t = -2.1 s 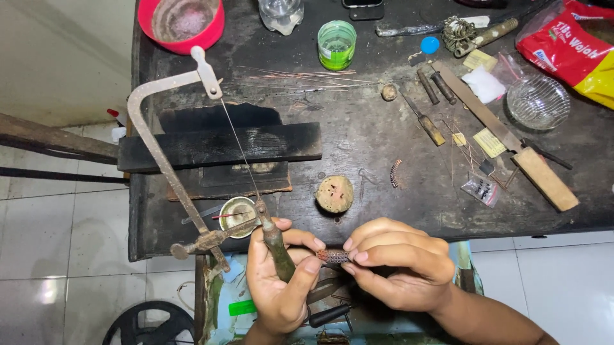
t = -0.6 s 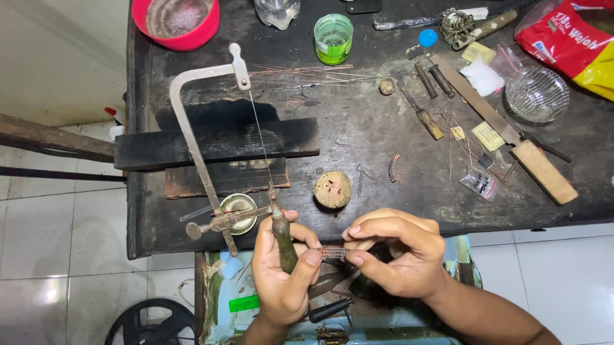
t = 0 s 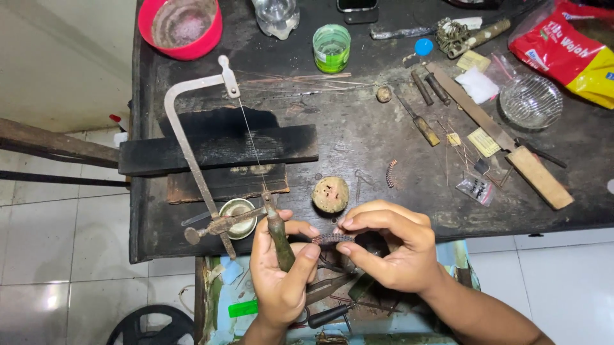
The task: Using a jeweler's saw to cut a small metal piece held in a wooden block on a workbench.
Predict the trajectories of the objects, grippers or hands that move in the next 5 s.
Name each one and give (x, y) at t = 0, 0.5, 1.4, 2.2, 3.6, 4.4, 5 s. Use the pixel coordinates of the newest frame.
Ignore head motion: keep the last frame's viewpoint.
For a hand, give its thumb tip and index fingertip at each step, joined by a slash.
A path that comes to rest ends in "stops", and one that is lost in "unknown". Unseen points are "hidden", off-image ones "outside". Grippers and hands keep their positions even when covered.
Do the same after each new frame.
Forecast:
jeweler's saw: (200, 178) (197, 180) (196, 178) (201, 177) (202, 173) (209, 175) (212, 177)
left hand: (312, 246)/(289, 217) (308, 241)/(285, 213) (308, 241)/(285, 212) (309, 238)/(287, 211) (305, 233)/(286, 206) (312, 236)/(293, 210) (318, 238)/(296, 211)
right hand: (338, 243)/(348, 228) (330, 248)/(341, 228) (332, 241)/(340, 232) (329, 247)/(332, 234) (348, 8)/outside (338, 243)/(340, 226) (338, 244)/(337, 237)

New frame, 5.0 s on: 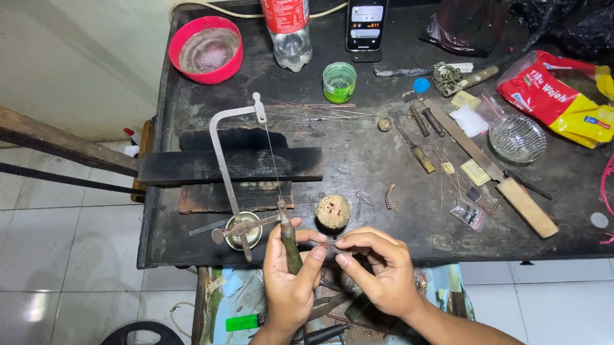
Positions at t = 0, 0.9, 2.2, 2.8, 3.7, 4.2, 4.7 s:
jeweler's saw: (228, 187) (383, 214) (365, 230) (366, 228) (370, 227) (369, 227) (363, 235)
curved woven copper piece: (334, 248) (349, 209) (338, 211) stops
left hand: (321, 248)/(302, 223) (328, 260)/(323, 236) (322, 284)/(322, 260) (325, 283)/(323, 259) (328, 284)/(323, 264) (327, 280)/(326, 263) (327, 295)/(324, 275)
right hand: (339, 255)/(339, 248) (347, 216)/(347, 205) (339, 221)/(341, 212) (343, 215)/(341, 209) stops

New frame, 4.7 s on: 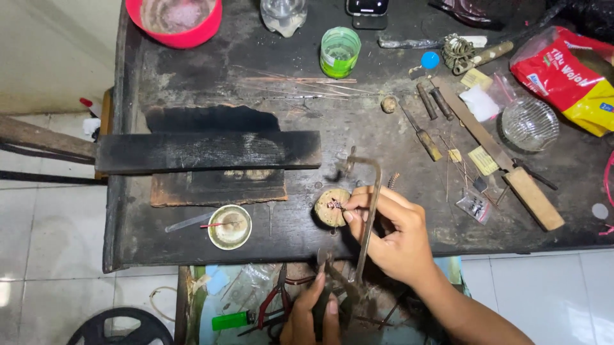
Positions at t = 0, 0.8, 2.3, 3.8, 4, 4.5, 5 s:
jeweler's saw: (367, 233) (371, 240) (376, 248) (316, 244) (295, 236) (289, 221) (286, 230)
left hand: (328, 301)/(324, 278) (326, 302)/(325, 279) (328, 309)/(328, 289) (321, 306)/(315, 282) (318, 313)/(313, 288) (319, 302)/(322, 279) (316, 311)/(318, 287)

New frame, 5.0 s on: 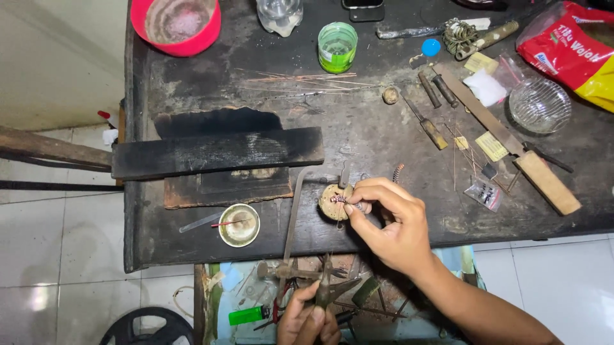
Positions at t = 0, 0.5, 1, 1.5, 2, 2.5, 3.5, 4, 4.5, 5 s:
jeweler's saw: (291, 228) (291, 223) (291, 224) (291, 220) (291, 222) (290, 228) (290, 234) (296, 250) (313, 227) (301, 218)
left hand: (323, 307)/(325, 283) (321, 305)/(324, 281) (319, 306)/(323, 283) (320, 304)/(325, 283) (321, 305)/(326, 283) (322, 307)/(325, 285) (317, 314)/(317, 290) (319, 309)/(315, 294) (324, 292)/(327, 273) (325, 290)/(323, 264)

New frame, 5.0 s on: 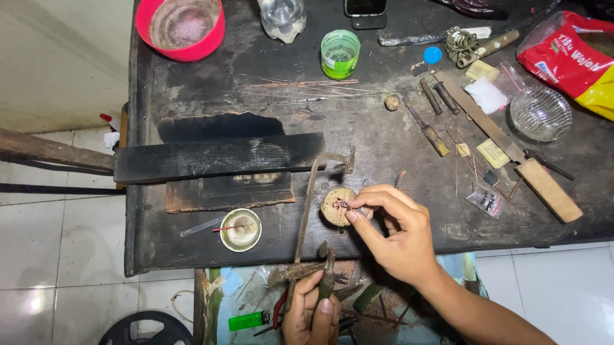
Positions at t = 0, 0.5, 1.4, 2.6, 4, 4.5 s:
jeweler's saw: (303, 225) (345, 235) (374, 233) (379, 233) (374, 235) (370, 230)
left hand: (327, 298)/(325, 272) (320, 274)/(334, 290) (331, 302)/(326, 277) (335, 300)/(329, 273) (335, 302)/(330, 278) (336, 297)/(329, 272)

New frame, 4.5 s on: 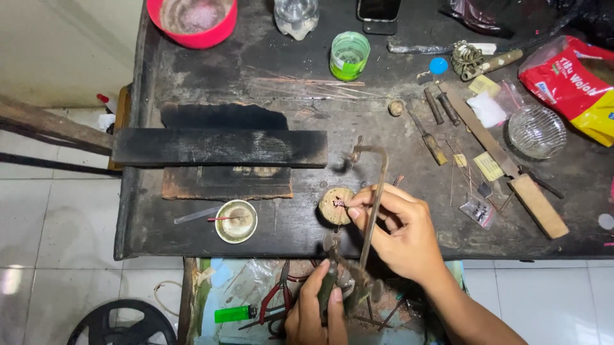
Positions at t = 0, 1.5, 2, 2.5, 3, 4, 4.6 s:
jeweler's saw: (370, 225) (375, 248) (380, 243) (379, 238) (378, 244) (380, 243) (351, 247)
left hand: (332, 288)/(327, 263) (327, 307)/(321, 283) (328, 300)/(327, 278) (330, 295)/(330, 275) (330, 308)/(324, 283) (333, 302)/(330, 279) (320, 284)/(325, 281)
right hand: (351, 209)/(347, 205) (355, 209)/(359, 204) (354, 209)/(355, 204) (355, 206)/(358, 203) (356, 207)/(358, 204) (359, 205)/(361, 202) (366, 204)/(362, 204)

